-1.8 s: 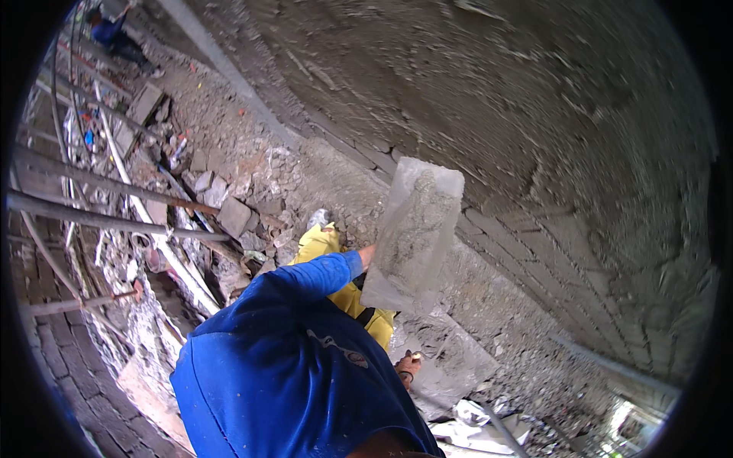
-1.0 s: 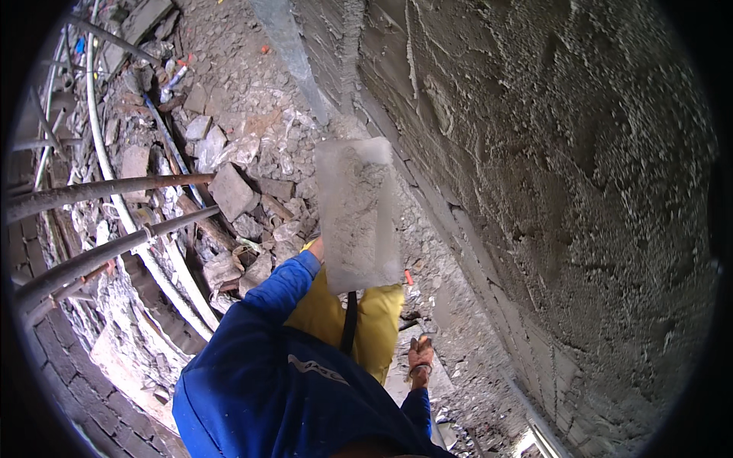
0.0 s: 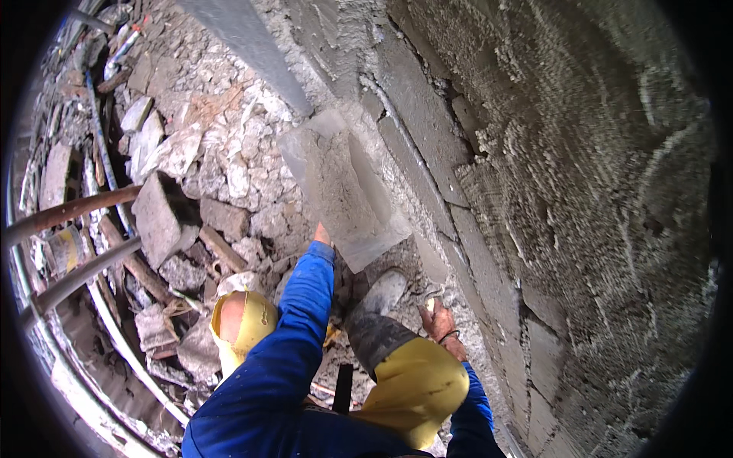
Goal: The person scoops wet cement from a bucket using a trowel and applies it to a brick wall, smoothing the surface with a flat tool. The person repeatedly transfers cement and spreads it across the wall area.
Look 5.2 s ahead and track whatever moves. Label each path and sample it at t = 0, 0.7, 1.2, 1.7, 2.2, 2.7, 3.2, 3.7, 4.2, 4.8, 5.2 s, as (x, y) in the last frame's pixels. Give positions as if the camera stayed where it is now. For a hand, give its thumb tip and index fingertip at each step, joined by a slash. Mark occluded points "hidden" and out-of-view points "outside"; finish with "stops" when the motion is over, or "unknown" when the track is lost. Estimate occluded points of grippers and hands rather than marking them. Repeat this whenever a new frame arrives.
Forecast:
rectangular plastering float: (344, 189) (374, 141) (409, 125) (464, 226) (388, 174) (390, 186) (356, 175) (352, 175) (353, 172) (338, 161) (351, 165)
pointed steel trowel with wooden handle: (432, 269) (424, 253) (425, 218) (407, 219) (483, 272) (427, 237) (381, 231) (461, 83) (390, 144) (396, 104) (407, 75)
left hand: (325, 205)/(338, 200) (351, 121)/(365, 130) (385, 103)/(402, 126) (447, 196)/(457, 217) (363, 164)/(379, 177) (361, 178)/(379, 182) (335, 176)/(358, 171) (323, 175)/(351, 161) (324, 165)/(350, 156) (317, 145)/(336, 145) (330, 146)/(350, 149)
right hand: (421, 310)/(430, 305) (413, 295)/(422, 292) (423, 267)/(433, 260) (405, 270)/(413, 262) (442, 313)/(458, 308) (407, 290)/(436, 286) (392, 303)/(428, 298) (426, 182)/(453, 178) (401, 206)/(422, 201) (394, 159)/(407, 154) (405, 129)/(420, 135)

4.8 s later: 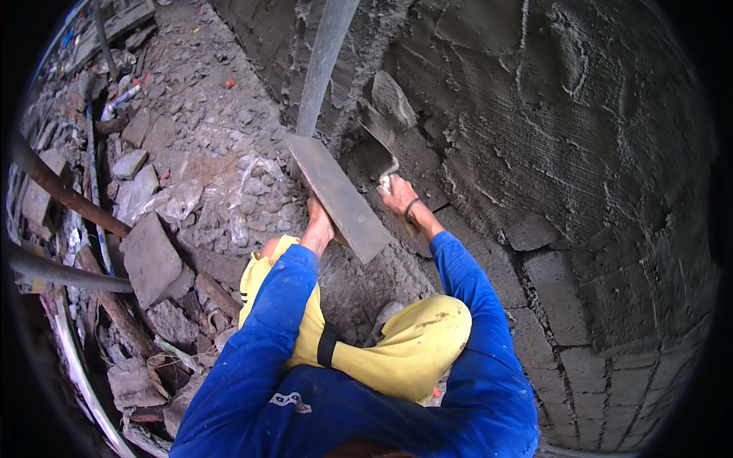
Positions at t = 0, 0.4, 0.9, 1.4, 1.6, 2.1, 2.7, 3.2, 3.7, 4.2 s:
rectangular plastering float: (338, 197) (347, 201) (348, 200) (348, 203) (352, 204) (356, 198) (366, 201) (381, 204) (383, 202) (388, 213)
pointed steel trowel with wooden handle: (378, 149) (394, 114) (433, 103) (404, 130) (430, 117) (489, 189) (473, 275) (498, 449) outside outside
left hand: (321, 183)/(335, 186) (331, 186)/(345, 189) (325, 182)/(344, 187) (322, 180)/(344, 193) (327, 182)/(350, 192) (324, 182)/(341, 184) (345, 180)/(347, 187) (375, 184)/(374, 192) (391, 194)/(388, 199) (387, 202)/(386, 206)
right hand: (381, 189)/(389, 186) (397, 147)/(404, 154) (426, 152)/(436, 156) (402, 179)/(410, 178) (424, 176)/(427, 169) (444, 233)/(455, 238) (455, 335)/(466, 328) (465, 444)/(459, 446) outside outside

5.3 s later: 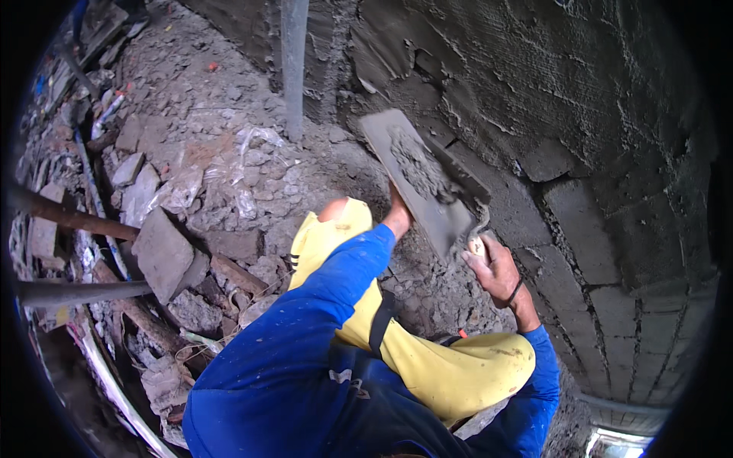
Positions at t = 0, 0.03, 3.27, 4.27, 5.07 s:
rectangular plastering float: (415, 181) (402, 175) (367, 168) (365, 150) (231, 180)
pointed steel trowel with wooden handle: (467, 190) (466, 180) (512, 103) (386, 127) (377, 105)
left hand: (400, 177)/(420, 175) (394, 172)/(414, 170) (349, 164)/(363, 161) (345, 154)/(365, 155) (225, 190)/(238, 193)
right hand: (469, 256)/(479, 247) (469, 255)/(478, 247) (494, 161)/(507, 154) (417, 191)/(423, 189) (417, 146)/(426, 138)

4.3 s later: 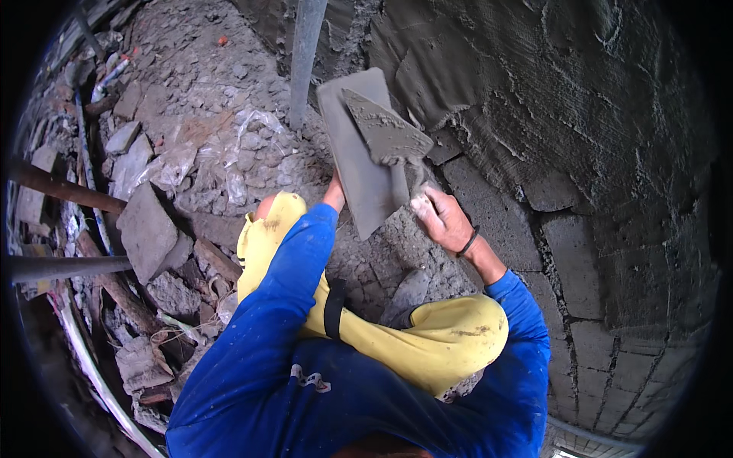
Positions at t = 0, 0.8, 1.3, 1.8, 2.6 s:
rectangular plastering float: (364, 152) (221, 166) (172, 237) (191, 228) (185, 223)
pointed steel trowel with wooden handle: (392, 135) (386, 111) (369, 109) (366, 135) (377, 93)
left hand: (344, 154)/(363, 157) (213, 176)/(228, 180) (150, 218)/(153, 242) (178, 202)/(164, 226) (174, 202)/(160, 224)
right hand: (415, 207)/(421, 205) (421, 161)/(432, 154) (376, 144)/(386, 144) (369, 172)/(376, 165) (386, 121)/(393, 117)

